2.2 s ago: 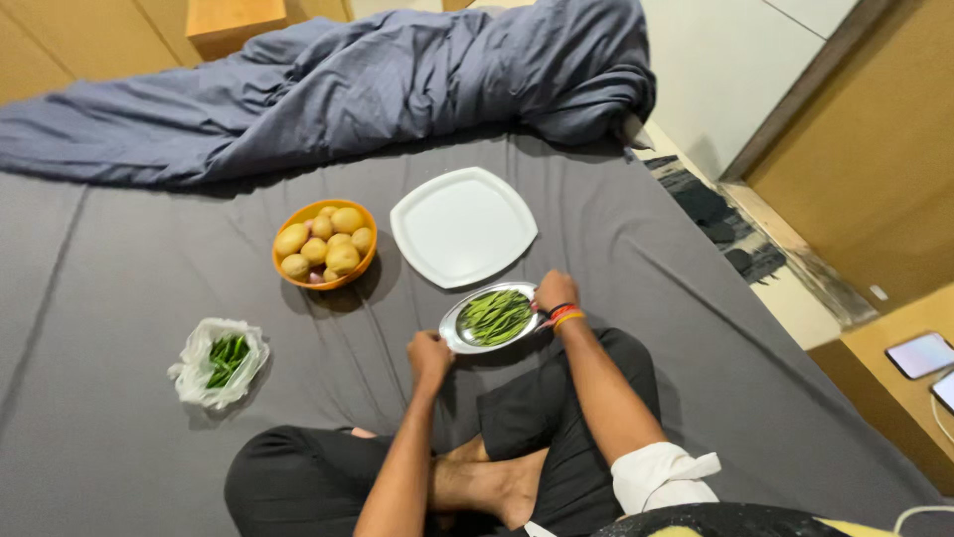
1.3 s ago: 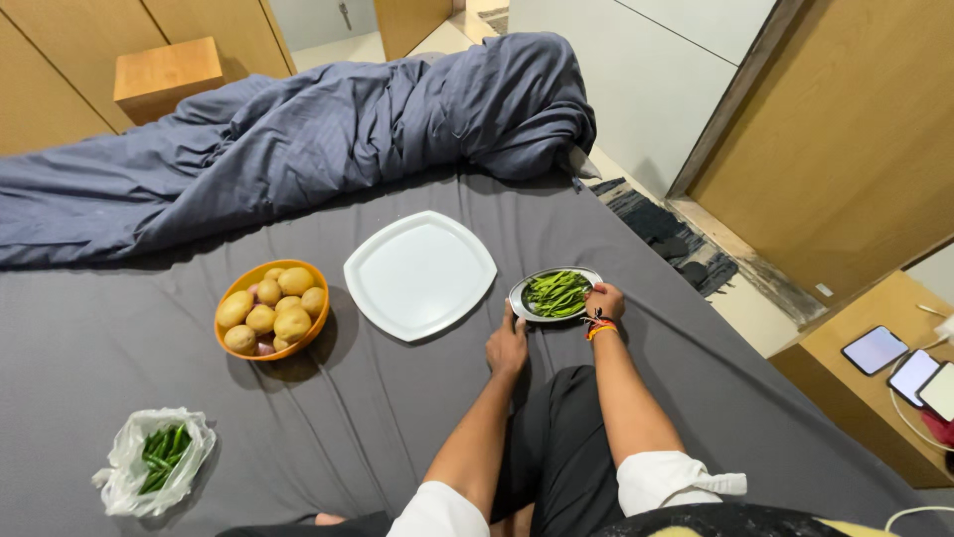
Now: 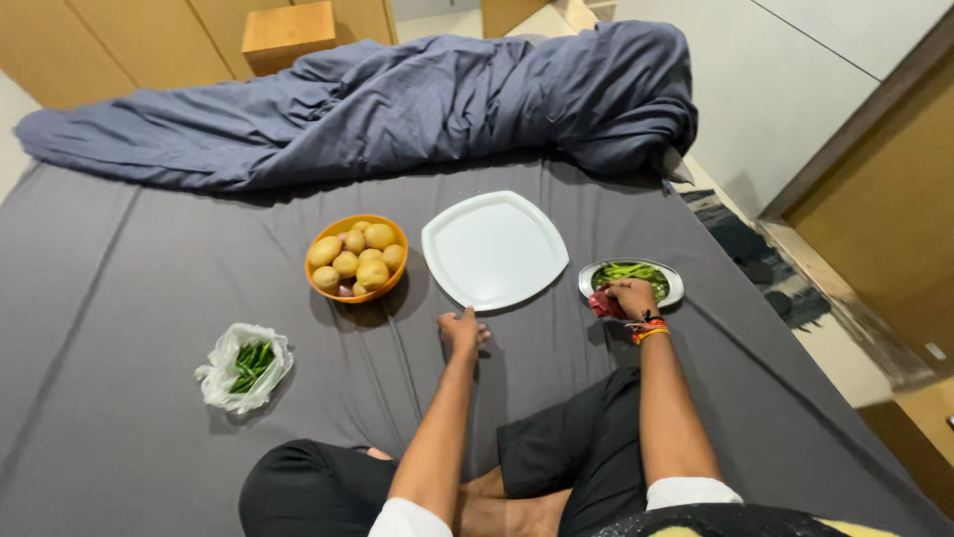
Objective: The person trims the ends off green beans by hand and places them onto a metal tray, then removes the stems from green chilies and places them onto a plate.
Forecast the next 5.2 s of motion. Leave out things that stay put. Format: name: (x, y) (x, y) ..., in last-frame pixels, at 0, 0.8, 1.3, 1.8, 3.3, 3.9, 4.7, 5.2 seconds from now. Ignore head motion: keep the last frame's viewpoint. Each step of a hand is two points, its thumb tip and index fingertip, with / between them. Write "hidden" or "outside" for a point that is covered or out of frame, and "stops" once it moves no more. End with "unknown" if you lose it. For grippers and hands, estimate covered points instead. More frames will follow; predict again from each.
white square plate: (495, 251) (464, 353) (455, 352) (453, 349) (450, 360) (456, 359) (454, 363) (441, 368)
small dark red packet: (604, 304) (498, 371) (454, 378) (395, 377) (505, 324) (404, 390) (459, 391) (480, 345)
left hand: (472, 308)/(460, 313) (384, 394)/(377, 384) (368, 353)/(356, 346) (374, 348)/(363, 342) (398, 363)/(392, 346) (395, 360)/(385, 349) (397, 391)/(386, 381) (369, 348)/(360, 346)
right hand: (606, 288)/(600, 285) (497, 358)/(490, 361) (458, 373)/(460, 365) (397, 381)/(395, 378) (508, 321)/(508, 322) (411, 391)/(406, 392) (465, 394)/(451, 391) (483, 339)/(473, 334)

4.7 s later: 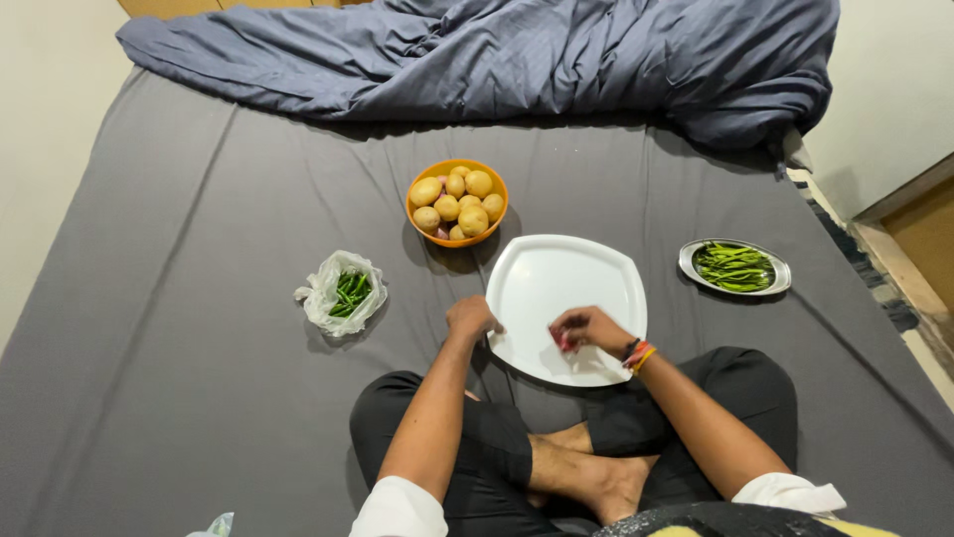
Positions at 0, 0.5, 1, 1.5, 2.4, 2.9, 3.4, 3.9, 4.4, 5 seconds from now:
white square plate: (566, 310) (556, 313) (557, 313) (549, 325) stops
small dark red packet: (563, 339) (590, 296) (578, 300) (584, 311) (586, 310) (568, 309) (566, 320) stops
plastic bag of green chilies: (344, 294) (344, 294) (344, 294) (344, 294) (447, 297) stops
left hand: (499, 329)/(486, 318) (473, 284)/(463, 280) (476, 320)/(472, 315) (466, 293)/(438, 295) (507, 310)/(492, 306) (541, 283)/(563, 298) (557, 313)/(551, 308) (475, 290)/(472, 288) (439, 313)/(439, 266) (423, 277)/(424, 275)
right hand: (569, 342)/(555, 338) (596, 291)/(583, 284) (596, 280)/(576, 288) (582, 301)/(575, 301) (586, 299)/(579, 299) (583, 296)/(575, 293) (574, 303)/(568, 305) stops

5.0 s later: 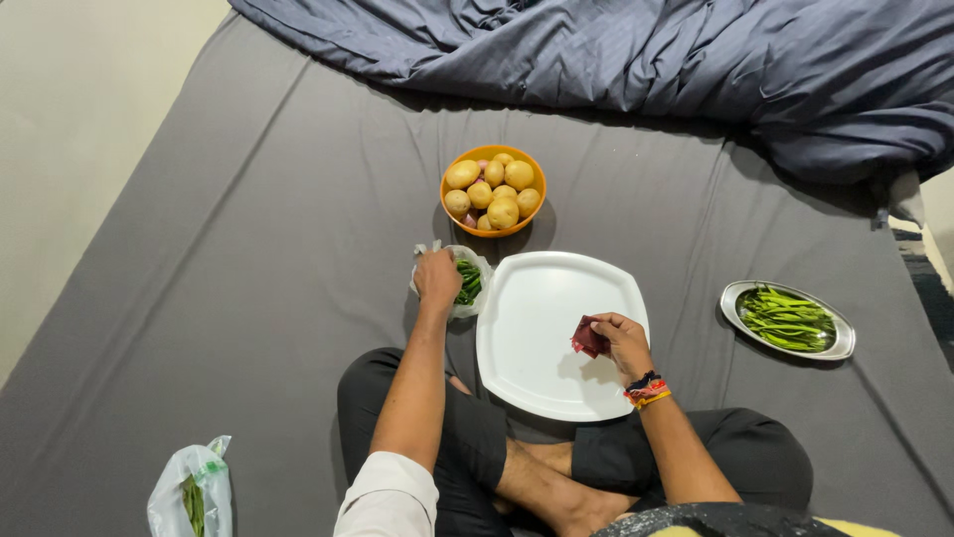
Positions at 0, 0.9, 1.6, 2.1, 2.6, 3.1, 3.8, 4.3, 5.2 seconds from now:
green chili: hidden hidden hidden hidden hidden (459, 266) (529, 289) (555, 341) (580, 319)
green chili: hidden hidden hidden hidden hidden hidden (540, 342) (536, 349) (530, 360)
left hand: (449, 261)/(452, 259) (476, 278)/(476, 266) (472, 291)/(481, 258) (437, 303)/(424, 266) (434, 273)/(429, 270) (459, 272)/(447, 267) (520, 297)/(520, 284) (540, 347)/(543, 341) (566, 325)/(563, 321)

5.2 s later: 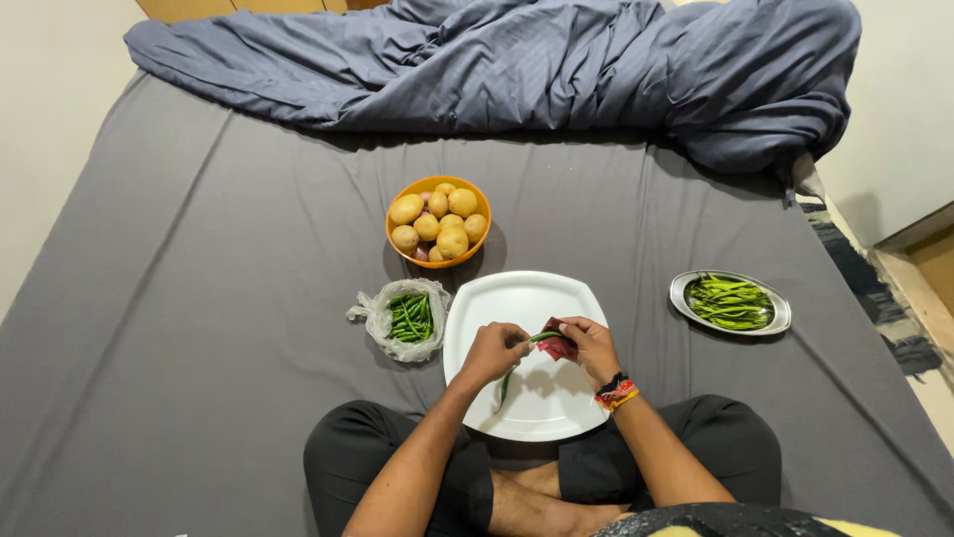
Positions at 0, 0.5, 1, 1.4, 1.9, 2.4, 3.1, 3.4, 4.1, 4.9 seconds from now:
small dark red packet: (556, 342) (565, 321) (562, 327) (558, 330) (540, 340) (539, 340) (546, 338) (566, 323) (577, 317) (545, 334)
right hand: (564, 324)/(554, 323) (573, 319)/(571, 308) (556, 328)/(549, 310) (555, 332)/(546, 315) (545, 338)/(535, 321) (538, 342)/(531, 324) (552, 331)/(545, 318) (569, 323)/(564, 309) (576, 316)/(573, 302) (544, 334)/(540, 323)

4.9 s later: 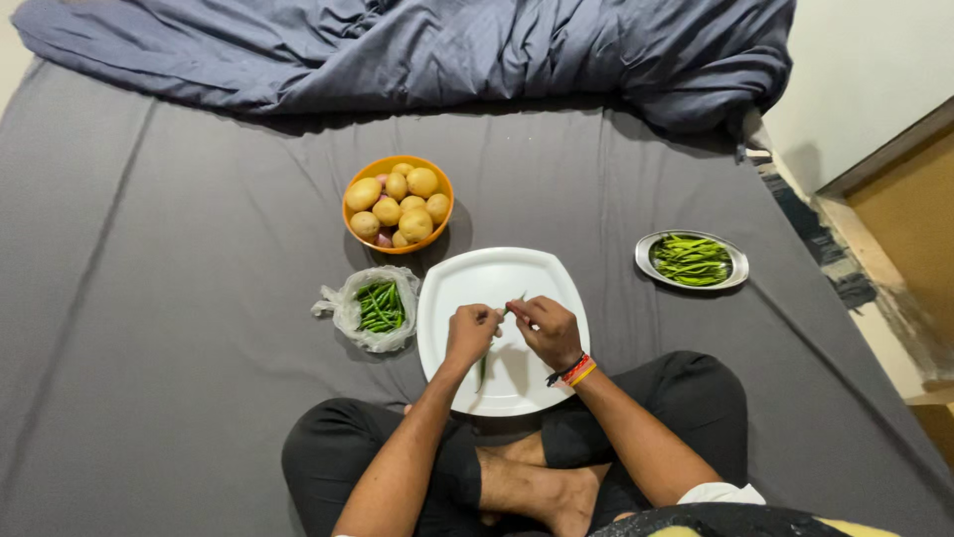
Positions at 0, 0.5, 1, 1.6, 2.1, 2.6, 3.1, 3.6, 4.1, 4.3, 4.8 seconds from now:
small dark red packet: (517, 313) (524, 310) (541, 301) (530, 327) (525, 327) (522, 320) (520, 319) (529, 318) (524, 324) (523, 325) (515, 332)
green chili: (511, 306) (509, 301) (518, 303) (519, 315) (510, 316) (504, 311) (497, 300) (496, 297) (512, 318) (512, 318) (507, 325)
left hand: (500, 309)/(500, 321) (501, 306)/(501, 316) (507, 316)/(504, 313) (501, 313)/(501, 315) (491, 306)/(490, 312) (489, 300)/(491, 304) (502, 310)/(503, 311) (488, 300)/(494, 298) (499, 313)/(493, 310) (497, 311)/(494, 310) (500, 320)/(499, 320)
right hand: (516, 313)/(511, 302) (523, 311)/(515, 295) (543, 288)/(535, 284) (532, 305)/(516, 307) (528, 307)/(512, 309) (523, 318)/(510, 313) (525, 314)/(512, 312) (533, 300)/(519, 305) (526, 302)/(509, 310) (523, 306)/(509, 311) (516, 320)/(507, 318)

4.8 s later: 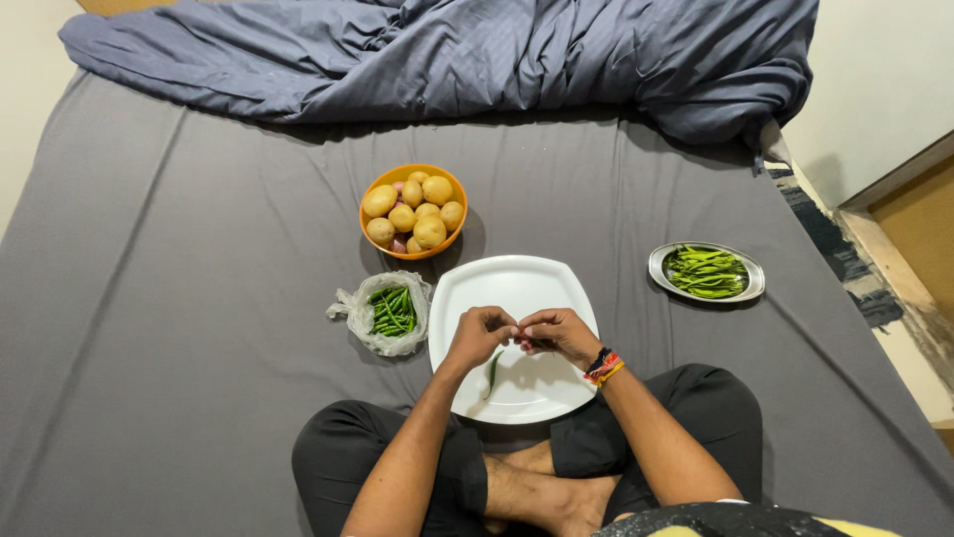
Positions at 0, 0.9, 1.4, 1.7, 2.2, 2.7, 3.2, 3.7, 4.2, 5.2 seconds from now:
green chili: (520, 333) (515, 332) (515, 329) (515, 329) (512, 331) (511, 331) (509, 330) (510, 324) (512, 322) (501, 306)
left hand: (513, 328)/(512, 328) (509, 328)/(505, 331) (509, 329)/(503, 326) (508, 331)/(507, 328) (511, 332)/(505, 324) (508, 329)/(501, 324) (507, 328)/(503, 321) (497, 319)/(491, 315) (504, 317)/(500, 317) (511, 315)/(507, 316)

